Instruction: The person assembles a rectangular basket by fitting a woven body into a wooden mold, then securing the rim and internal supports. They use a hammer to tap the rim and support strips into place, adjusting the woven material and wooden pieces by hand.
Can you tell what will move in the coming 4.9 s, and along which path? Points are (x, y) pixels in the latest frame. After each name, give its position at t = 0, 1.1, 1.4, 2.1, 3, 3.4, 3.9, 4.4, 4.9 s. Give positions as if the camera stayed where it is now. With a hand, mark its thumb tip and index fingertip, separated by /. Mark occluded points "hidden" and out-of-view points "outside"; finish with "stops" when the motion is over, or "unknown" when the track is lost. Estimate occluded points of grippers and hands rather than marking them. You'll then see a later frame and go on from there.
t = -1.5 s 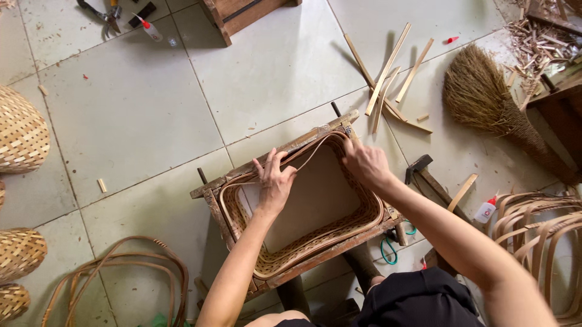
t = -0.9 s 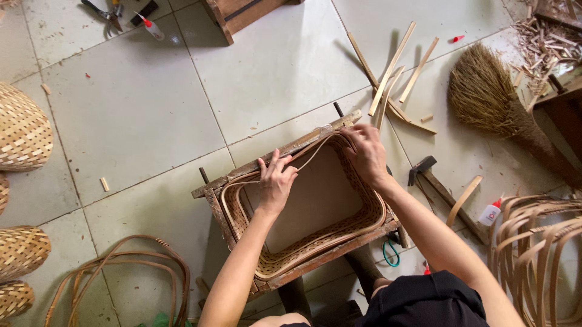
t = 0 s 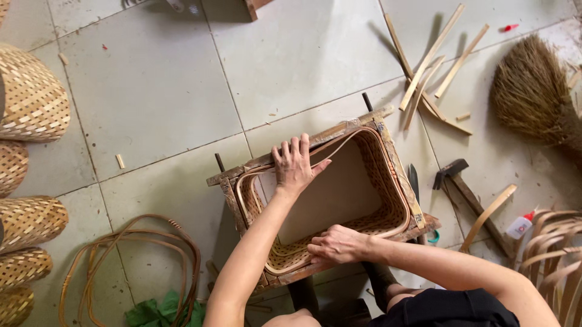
wooden mold with woven basket body: (320, 198) (320, 198) (320, 198) (320, 198) (319, 198) (300, 176) (293, 171) (292, 172) (277, 196)
rectangular bamboo rim hoop: (322, 200) (320, 197) (324, 195) (324, 193) (319, 198) (299, 175) (291, 170) (290, 172) (272, 194)
curved brown bamboo strip: (436, 116) (436, 116) (436, 116) (436, 116) (436, 116) (436, 116) (436, 116) (436, 116) (418, 138)
left hand: (329, 159)/(302, 134) (236, 184)/(227, 189) (239, 184)/(227, 190) (263, 223)/(262, 227) (326, 276)/(333, 236) (288, 240)/(303, 213) (283, 241)/(307, 210) (338, 227)/(348, 215) (309, 264)/(318, 255)
right hand: (314, 261)/(318, 251) (298, 172)/(297, 163) (294, 164)/(295, 158) (319, 204)/(308, 193) (403, 223)/(399, 219) (374, 220)/(372, 217) (369, 208)/(363, 205) (451, 142)/(464, 122) (427, 162)/(429, 159)

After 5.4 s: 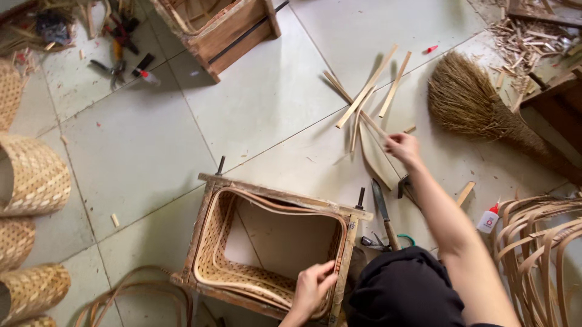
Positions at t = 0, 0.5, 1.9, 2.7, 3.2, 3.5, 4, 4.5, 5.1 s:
long bamboo strip: (362, 113) (356, 144) hidden (256, 214) (274, 216) stops
long pale bamboo strip: (367, 86) (367, 86) (367, 86) (367, 86) (367, 86) (363, 88) (349, 109) (272, 222) (305, 165)
left hand: (334, 277)/(331, 262) (342, 259)/(337, 246) (318, 219)/(321, 224) (315, 213)/(319, 220) (319, 208)/(314, 208) (347, 271)/(339, 257) (347, 277)/(342, 264) (313, 245)/(270, 229) (290, 229)/(291, 219)
right hand: (388, 137)/(387, 137) (352, 130)/(356, 138) (241, 190)/(242, 184) (252, 195)/(250, 185) (298, 198)/(283, 175) (344, 117)/(346, 118) (317, 129)/(319, 126) (233, 166)/(223, 158) (271, 205)/(274, 201)

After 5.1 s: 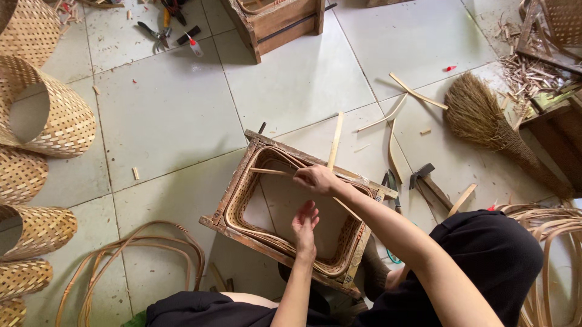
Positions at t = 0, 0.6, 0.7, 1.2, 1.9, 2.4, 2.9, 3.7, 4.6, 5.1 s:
wooden mold with woven basket body: (296, 211) (296, 211) (296, 211) (296, 211) (296, 211) (296, 211) (296, 211) (296, 171) (301, 180) (302, 178)
rectangular bamboo rim hoop: (296, 211) (296, 211) (296, 211) (296, 211) (296, 211) (296, 211) (296, 211) (296, 169) (303, 177) (303, 175)
hammer with wooden handle: (439, 194) (439, 194) (439, 194) (439, 194) (439, 194) (439, 194) (439, 194) (439, 194) (449, 213) (430, 199)
long pale bamboo strip: (334, 150) (341, 135) (355, 150) (301, 200) (292, 208) (288, 206) (294, 197) (304, 164) stops
left hand: (310, 207)/(310, 199) (313, 210)/(316, 204) (312, 210)/(316, 204) (341, 231)/(343, 220) (330, 233)/(327, 224) (314, 212)/(312, 207) (314, 200)/(311, 200) (156, 271)/(141, 261) (315, 238)/(309, 213) (318, 235)/(312, 212)
right hand: (297, 181)/(298, 180) (323, 158)/(326, 159) (324, 160)/(335, 165) (261, 187)/(269, 186) (258, 194)/(263, 186) (260, 194)/(259, 190) (296, 203)/(298, 198) (344, 223)/(326, 206) (424, 194)/(432, 183) (399, 196)/(397, 187)

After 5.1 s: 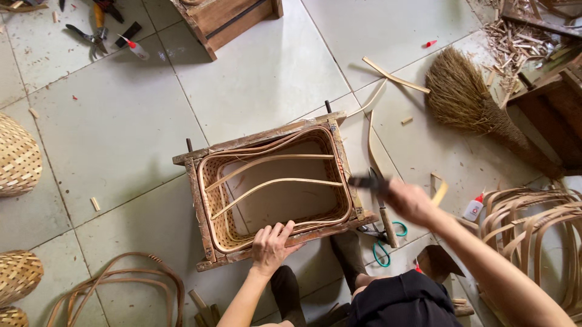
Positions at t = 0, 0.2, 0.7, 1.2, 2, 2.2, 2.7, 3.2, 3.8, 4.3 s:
wooden mold with woven basket body: (275, 189) (273, 190) (279, 180) (283, 177) (276, 181) (276, 184) (277, 193) stops
rectangular bamboo rim hoop: (275, 188) (273, 188) (279, 179) (283, 175) (277, 180) (276, 183) (277, 193) (278, 201) stops
hammer with wooden handle: (414, 203) (421, 226) (318, 211) (269, 210) (269, 163) (348, 148) (420, 167) (414, 169) stops
curved tan bamboo strip: (439, 194) (439, 194) (439, 194) (439, 194) (439, 194) (439, 194) (439, 194) (377, 162) (350, 176) (325, 192)
left hand: (300, 244)/(291, 221) (300, 244)/(292, 221) (308, 237)/(295, 216) (310, 233)/(296, 206) (304, 234)/(296, 214) (303, 236)/(297, 216) (312, 253)/(305, 227) (320, 255)/(313, 236) stops
right hand: (382, 195)/(379, 186) (373, 222)/(364, 203) (299, 222)/(283, 204) (249, 231)/(220, 218) (254, 154)/(236, 134) (339, 130)/(340, 108) (407, 150)/(415, 136) (375, 161)/(379, 165) (333, 139)/(332, 140) (308, 146)/(308, 151)

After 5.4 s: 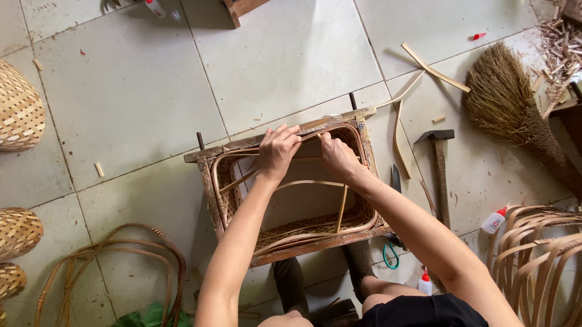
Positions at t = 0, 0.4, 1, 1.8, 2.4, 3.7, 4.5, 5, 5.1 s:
curved tan bamboo strip: (345, 188) (345, 187) (345, 187) (344, 186) (341, 188) (340, 176) stops
curved brown bamboo strip: (397, 140) (397, 140) (397, 140) (397, 140) (397, 140) (411, 180) (319, 190) stops
left hand: (299, 141)/(298, 140) (300, 140)/(298, 137) (295, 144)/(290, 140) (294, 143)/(287, 135) (295, 141)/(291, 135) (307, 254)/(304, 236) (309, 254)/(300, 241) (288, 170)/(287, 161) (283, 151)/(281, 139)
right hand: (329, 142)/(328, 145) (330, 144)/(329, 145) (327, 142)/(325, 144) (325, 140)/(322, 142) (322, 143)/(323, 143) (416, 106)/(403, 101) (308, 140)/(305, 147) (310, 147)/(311, 149) (310, 147)/(310, 148)

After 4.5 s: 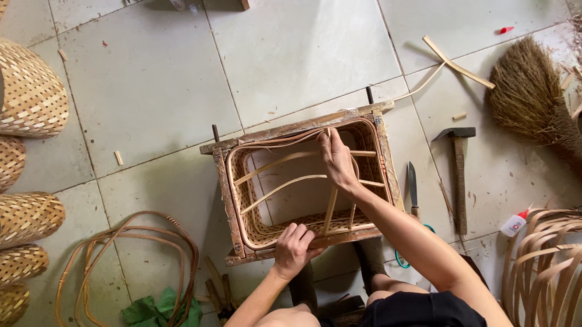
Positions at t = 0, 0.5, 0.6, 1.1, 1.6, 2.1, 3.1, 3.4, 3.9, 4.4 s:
thin curved pale bamboo strip: (419, 88) (419, 88) (419, 88) (419, 88) (419, 88) (419, 88) (421, 110) (390, 135) (319, 194) (318, 191)
left hand: (321, 249)/(312, 236) (302, 164)/(302, 155) (298, 145)/(296, 133) (297, 138)/(296, 136) (294, 139)/(290, 134) (272, 145)/(273, 140) (303, 259)/(295, 236) (305, 259)/(299, 235) (312, 253)/(303, 237) (291, 201)/(288, 189)
right hand: (324, 134)/(320, 142) (325, 142)/(326, 144) (325, 142)/(326, 143) (318, 146)/(318, 145) (318, 147)/(320, 142) (291, 138)/(281, 119) (388, 111)/(385, 106) (401, 81)/(403, 79) (300, 132)/(302, 136) (297, 144)/(296, 147)

